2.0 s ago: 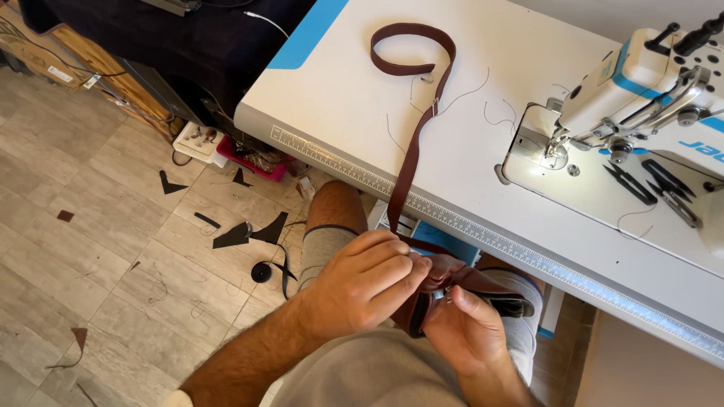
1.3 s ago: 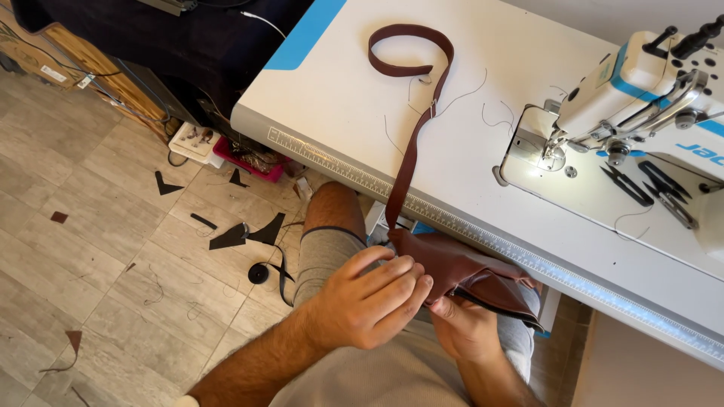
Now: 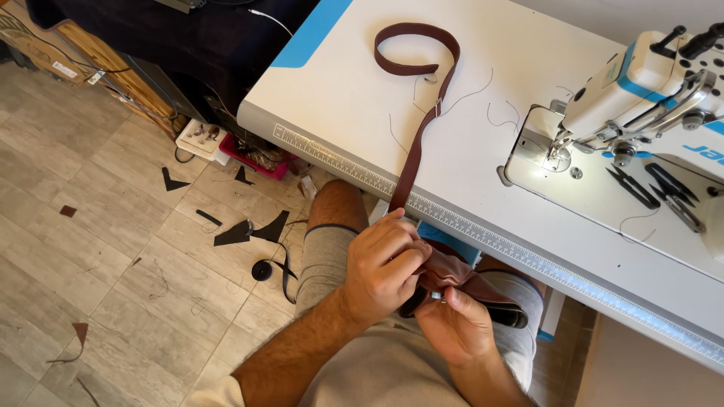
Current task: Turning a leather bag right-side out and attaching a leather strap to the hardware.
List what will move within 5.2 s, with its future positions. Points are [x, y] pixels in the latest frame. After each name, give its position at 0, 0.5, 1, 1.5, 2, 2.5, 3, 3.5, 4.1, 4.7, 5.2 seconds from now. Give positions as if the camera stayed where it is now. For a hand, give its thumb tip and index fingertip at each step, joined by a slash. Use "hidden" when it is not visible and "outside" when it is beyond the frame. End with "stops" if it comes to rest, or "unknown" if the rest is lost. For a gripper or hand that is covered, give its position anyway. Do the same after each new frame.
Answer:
brown leather bag: [455, 283] [461, 279] [453, 284] [462, 284] [464, 272] [471, 271] [479, 277] [491, 287] [479, 297] [465, 293] [446, 297]
left hand: [411, 243]/[422, 256] [410, 239]/[427, 248] [420, 244]/[429, 259] [420, 248]/[438, 255] [413, 237]/[427, 237] [426, 265]/[451, 247] [455, 274]/[460, 254] [501, 254]/[487, 233] [501, 310]/[497, 249] [443, 265]/[461, 256] [435, 252]/[442, 262]
right hand: [451, 290]/[433, 254] [458, 286]/[433, 253] [474, 290]/[428, 259] [479, 292]/[434, 256] [488, 280]/[434, 241] [459, 280]/[451, 244] [454, 288]/[457, 252] [450, 294]/[469, 275] [474, 302]/[491, 278] [477, 286]/[486, 266] [474, 282]/[479, 264]

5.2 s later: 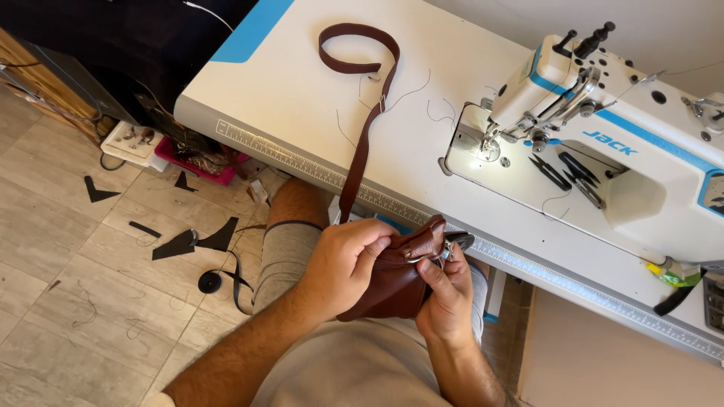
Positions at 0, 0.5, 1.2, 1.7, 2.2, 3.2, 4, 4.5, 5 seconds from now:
brown leather bag: [398, 277] [391, 279] [406, 275] [414, 264] [403, 276] [395, 271] [377, 273] stops
left hand: [386, 233]/[392, 243] [379, 230]/[385, 236] [384, 250]/[397, 247] [386, 257]/[398, 250] [399, 249]/[414, 242] [400, 216]/[413, 223] [385, 204]/[384, 215] stops
right hand: [423, 261]/[427, 245] [431, 273]/[409, 244] [409, 271]/[415, 256] [408, 265]/[420, 250] [414, 262]/[426, 253] [406, 258]/[416, 235] [388, 274]/[389, 244] [397, 262]/[396, 239] [395, 267]/[397, 242]

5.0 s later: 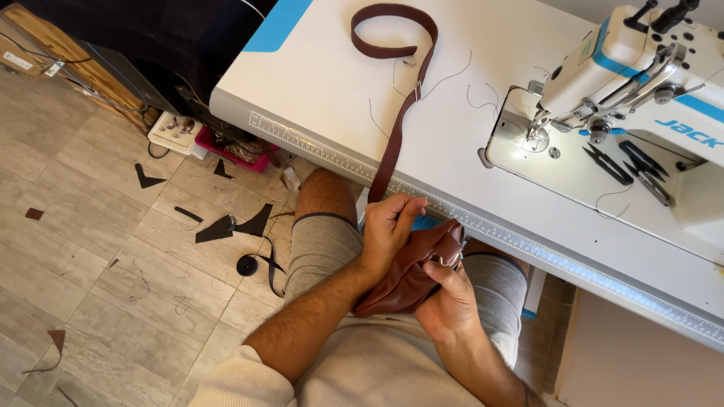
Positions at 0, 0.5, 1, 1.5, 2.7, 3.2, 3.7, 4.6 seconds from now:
brown leather bag: [412, 269] [415, 269] [419, 268] [418, 268] [412, 271] [411, 271] [420, 269] [432, 258]
left hand: [421, 200]/[420, 212] [427, 201]/[426, 216] [433, 200]/[432, 217] [433, 203]/[432, 218] [428, 197]/[426, 215] [428, 196]/[427, 213] [430, 203]/[429, 216] [437, 254]/[441, 223]
right hand: [426, 267]/[429, 239] [427, 260]/[430, 240] [431, 255]/[439, 239] [430, 254]/[437, 240] [429, 260]/[429, 248] [428, 261]/[426, 251] [451, 246]/[441, 244] [443, 267]/[433, 240]

